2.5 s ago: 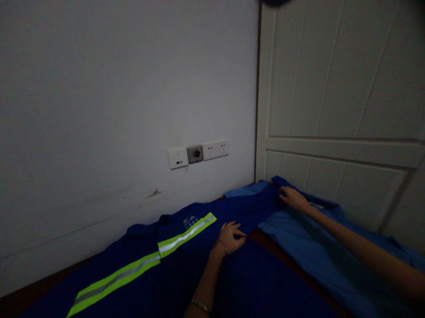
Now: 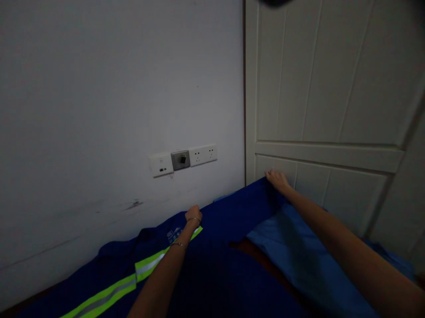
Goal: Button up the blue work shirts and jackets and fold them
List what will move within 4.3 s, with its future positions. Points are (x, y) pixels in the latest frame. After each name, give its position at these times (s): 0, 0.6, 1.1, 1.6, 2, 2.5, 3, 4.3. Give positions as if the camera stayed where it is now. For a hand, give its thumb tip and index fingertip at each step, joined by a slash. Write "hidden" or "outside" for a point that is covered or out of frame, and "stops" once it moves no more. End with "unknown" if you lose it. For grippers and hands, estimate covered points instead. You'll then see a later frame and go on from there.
dark blue work jacket with reflective stripes: (173, 293) (170, 297) (168, 304) outside outside outside hidden outside
left hand: (198, 212)/(198, 212) (234, 234)/(229, 220) (232, 237)/(230, 225) (255, 294)/(232, 262) outside outside unknown
right hand: (271, 177)/(268, 176) (240, 217)/(237, 207) (256, 202)/(254, 198) (228, 236)/(225, 223) (229, 234)/(227, 221) (215, 272)/(213, 247) unknown

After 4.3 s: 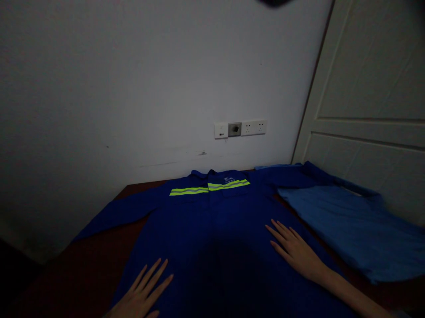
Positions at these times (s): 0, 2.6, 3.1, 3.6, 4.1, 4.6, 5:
dark blue work jacket with reflective stripes: (214, 230) (212, 220) (211, 221) (209, 218) (205, 216) (206, 214) (207, 212)
left hand: (158, 311)/(173, 280) (140, 209)/(137, 197) unknown
right hand: (273, 247)/(266, 227) (320, 170)/(323, 173) (332, 169)/(333, 163) (252, 181)/(248, 175) (212, 171)/(211, 168) (212, 173)/(211, 170) (214, 166)/(213, 167)

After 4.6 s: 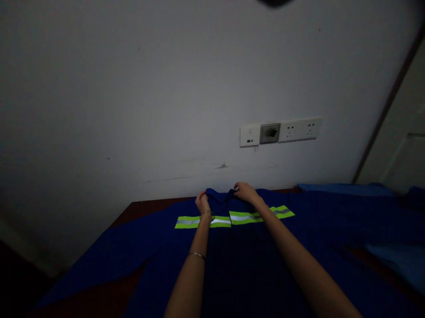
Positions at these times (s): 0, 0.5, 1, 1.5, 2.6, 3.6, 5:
left hand: (209, 195)/(209, 191) (212, 193)/(209, 193) (209, 186)/(211, 188) (214, 190)/(218, 188) (179, 213)/(178, 206) (204, 186)/(202, 183) (214, 196)/(214, 196)
right hand: (236, 194)/(234, 188) (239, 183)/(237, 184) (241, 179)/(240, 180) (241, 184)/(240, 181) (294, 198)/(294, 192) (245, 179)/(247, 178) (236, 191)/(233, 190)

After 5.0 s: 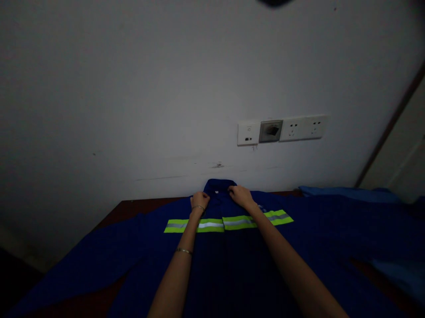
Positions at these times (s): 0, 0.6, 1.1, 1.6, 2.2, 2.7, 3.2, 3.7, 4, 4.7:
left hand: (208, 197)/(208, 197) (196, 194)/(195, 198) (192, 200)/(190, 202) (197, 194)/(194, 189) (196, 184)/(198, 184) (198, 182)/(199, 185) (197, 182)/(199, 185) (198, 183)/(199, 184) (197, 184)/(199, 187) (214, 192)/(215, 186)
right hand: (231, 193)/(229, 191) (241, 186)/(241, 189) (250, 188)/(243, 185) (251, 186)/(244, 184) (253, 182)/(249, 182) (257, 184)/(254, 184) (227, 189)/(222, 181) (223, 189)/(221, 186) (224, 186)/(223, 185) (228, 181)/(226, 181)

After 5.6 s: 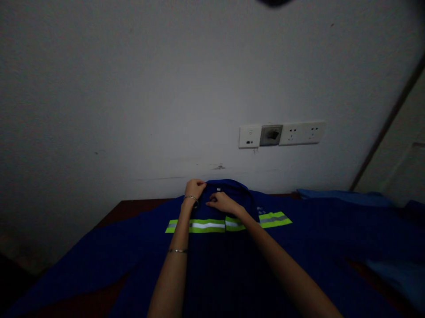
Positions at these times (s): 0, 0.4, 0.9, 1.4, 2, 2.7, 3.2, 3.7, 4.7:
left hand: (205, 184)/(206, 184) (204, 182)/(205, 182) (205, 183)/(207, 183) (205, 183)/(206, 183) (202, 181)/(203, 181) (200, 181)/(200, 181) (200, 181)/(200, 182) (200, 182)/(201, 182) (223, 184)/(221, 185)
right hand: (208, 204)/(209, 203) (207, 213)/(211, 212) (234, 181)/(234, 181) (244, 184)/(243, 184) (245, 183)/(243, 183) (244, 184)/(239, 181) (253, 195)/(246, 189) (255, 196)/(245, 186) (240, 186)/(237, 185)

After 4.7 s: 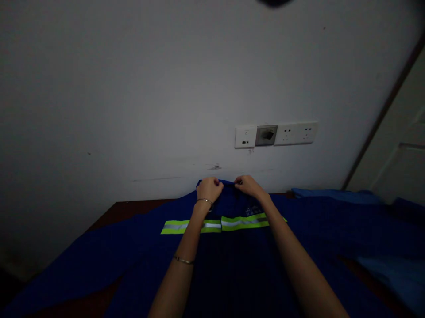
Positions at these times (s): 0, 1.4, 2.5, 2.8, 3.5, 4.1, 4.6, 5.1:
left hand: (220, 185)/(218, 185) (244, 207)/(239, 197) (201, 192)/(197, 189) (195, 190)/(195, 187) (198, 190)/(196, 190) (199, 192)/(198, 192) (198, 190)/(196, 189) (221, 213)/(218, 209)
right hand: (236, 186)/(234, 185) (236, 179)/(233, 177) (233, 187)/(235, 183) (238, 183)/(238, 184) (237, 188)/(239, 185) (237, 189)/(236, 186) stops

